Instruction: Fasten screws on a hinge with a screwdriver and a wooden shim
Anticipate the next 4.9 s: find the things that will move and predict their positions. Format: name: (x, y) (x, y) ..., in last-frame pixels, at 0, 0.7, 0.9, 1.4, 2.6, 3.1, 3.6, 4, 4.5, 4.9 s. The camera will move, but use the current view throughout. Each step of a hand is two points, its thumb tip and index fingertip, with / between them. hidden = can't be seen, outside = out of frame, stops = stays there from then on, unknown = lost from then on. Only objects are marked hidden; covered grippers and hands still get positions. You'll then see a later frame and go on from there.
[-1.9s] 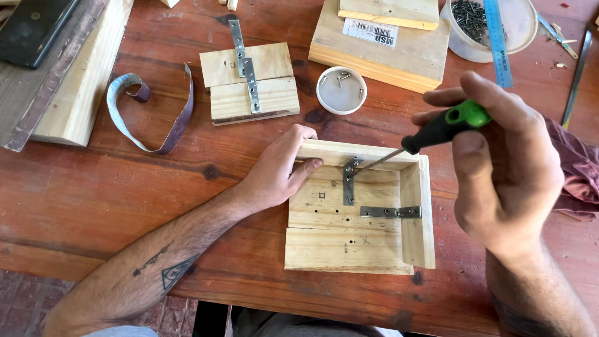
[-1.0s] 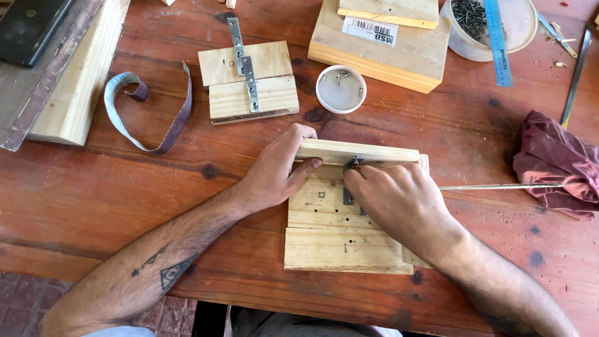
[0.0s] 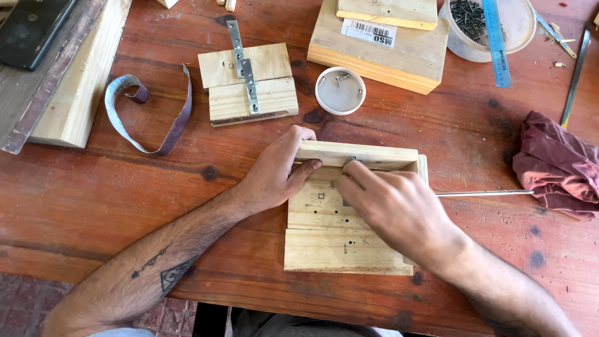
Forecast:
green and black screwdriver: (446, 195) (375, 82) (405, 66) (482, 155) (412, 178) (409, 182) (411, 181) (412, 183) (416, 177) (420, 176)
right hand: (362, 185)/(352, 188) (362, 91)/(360, 86) (373, 68)/(380, 64) (467, 177)/(469, 124) (415, 184)/(432, 147) (416, 195)/(422, 148) (424, 187)/(438, 146) (442, 193)/(432, 160) (449, 166)/(449, 131) (485, 167)/(463, 143)

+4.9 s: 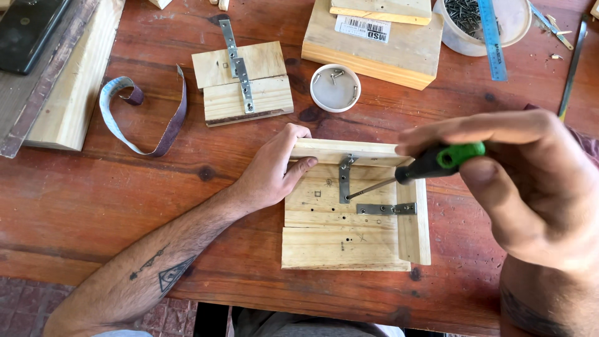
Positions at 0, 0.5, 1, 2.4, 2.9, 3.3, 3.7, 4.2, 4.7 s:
green and black screwdriver: (412, 171) (406, 182) (403, 178) (394, 195) (394, 189) (455, 188) (420, 204) (446, 183) (457, 181)
right hand: (476, 161)/(453, 138) (455, 191)/(447, 146) (445, 175)/(443, 133) (422, 217)/(420, 182) (415, 204)/(420, 162) (461, 217)/(469, 177) (387, 216)/(393, 192) (346, 204)/(359, 198) (354, 197)/(362, 191)

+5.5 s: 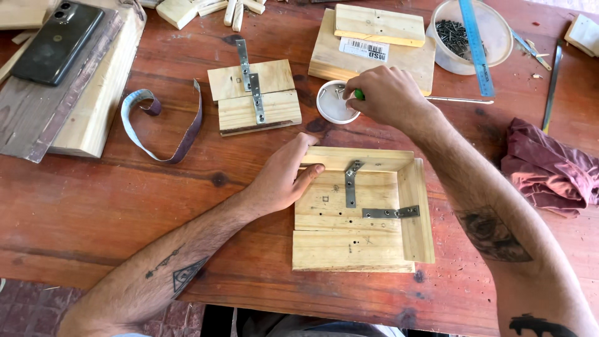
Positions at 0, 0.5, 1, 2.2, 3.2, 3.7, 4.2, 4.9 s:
green and black screwdriver: (431, 98) (446, 96) (509, 169) (489, 190) (497, 190) stops
narrow wooden panel with metal bracket: (357, 159) (346, 141) (291, 128) (262, 142) (270, 128) stops
wooden base board with upright side wall: (358, 221) (358, 221) (358, 221) (358, 221) (358, 221) (359, 225) (341, 219) (337, 229)
left hand: (324, 167)/(319, 148) (312, 149)/(304, 135) (246, 123)/(247, 109) (249, 170)/(225, 129) (368, 177)/(392, 163) (424, 202)/(432, 212) (383, 159)/(382, 150) (352, 183)/(371, 163)
right hand: (351, 100)/(348, 99) (410, 80)/(413, 79) (483, 138)/(477, 138) (464, 166)/(459, 166) (472, 167)/(466, 164) (480, 165)/(475, 163) (480, 163)/(476, 163) (474, 164)/(470, 165)

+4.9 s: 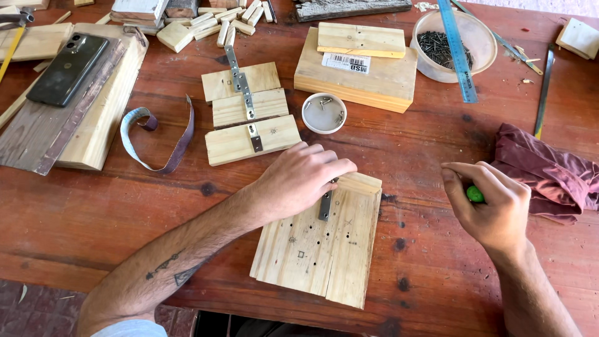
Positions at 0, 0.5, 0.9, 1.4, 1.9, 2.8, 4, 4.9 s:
green and black screwdriver: (475, 194) (473, 194) (472, 194) (472, 195) (477, 201) (376, 179) (360, 161) (363, 173)
wooden base board with upright side wall: (320, 236) (325, 235) (336, 233) (330, 241) stops
left hand: (333, 190)/(350, 171) (327, 172)/(347, 165) (331, 173)/(355, 163) (342, 188)/(366, 167) (331, 190)/(350, 157) (330, 216)/(336, 207) (332, 214)/(333, 194) (330, 211)/(332, 195)
right hand: (448, 170)/(445, 171) (447, 170)/(444, 171) (447, 170)/(444, 171) (445, 172)/(442, 173) (454, 180)/(452, 169) (379, 185)/(400, 158) (395, 153)/(397, 133) (395, 161)/(398, 140)

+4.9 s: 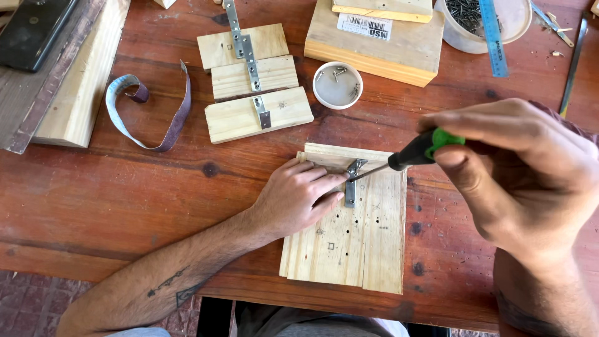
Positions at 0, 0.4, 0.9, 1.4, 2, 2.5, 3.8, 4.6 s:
right hand: (443, 148)/(447, 122) (433, 169)/(440, 135) (444, 173)/(431, 140) (436, 159)/(428, 130) (413, 162)/(445, 130) (394, 177)/(420, 132) (437, 161)/(443, 130) (451, 167)/(416, 148)

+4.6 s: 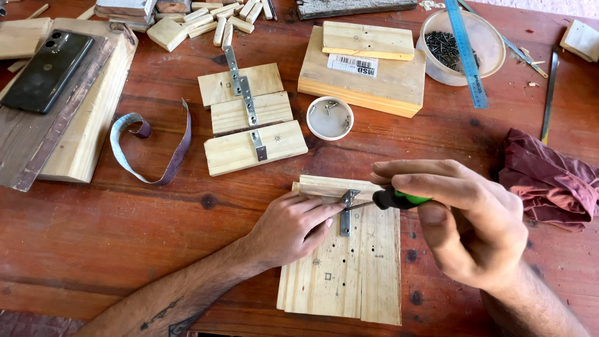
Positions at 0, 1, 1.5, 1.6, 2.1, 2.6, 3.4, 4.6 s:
green and black screwdriver: (384, 198) (383, 200) (386, 200) (389, 196) (383, 202) (387, 202) (389, 206) (461, 223)
right hand: (432, 206)/(400, 186) (419, 206)/(413, 178) (427, 205)/(420, 175) (435, 202)/(408, 179) (430, 214)/(400, 194) (428, 210)/(408, 185) (411, 223)/(415, 190) (365, 222)/(364, 225)

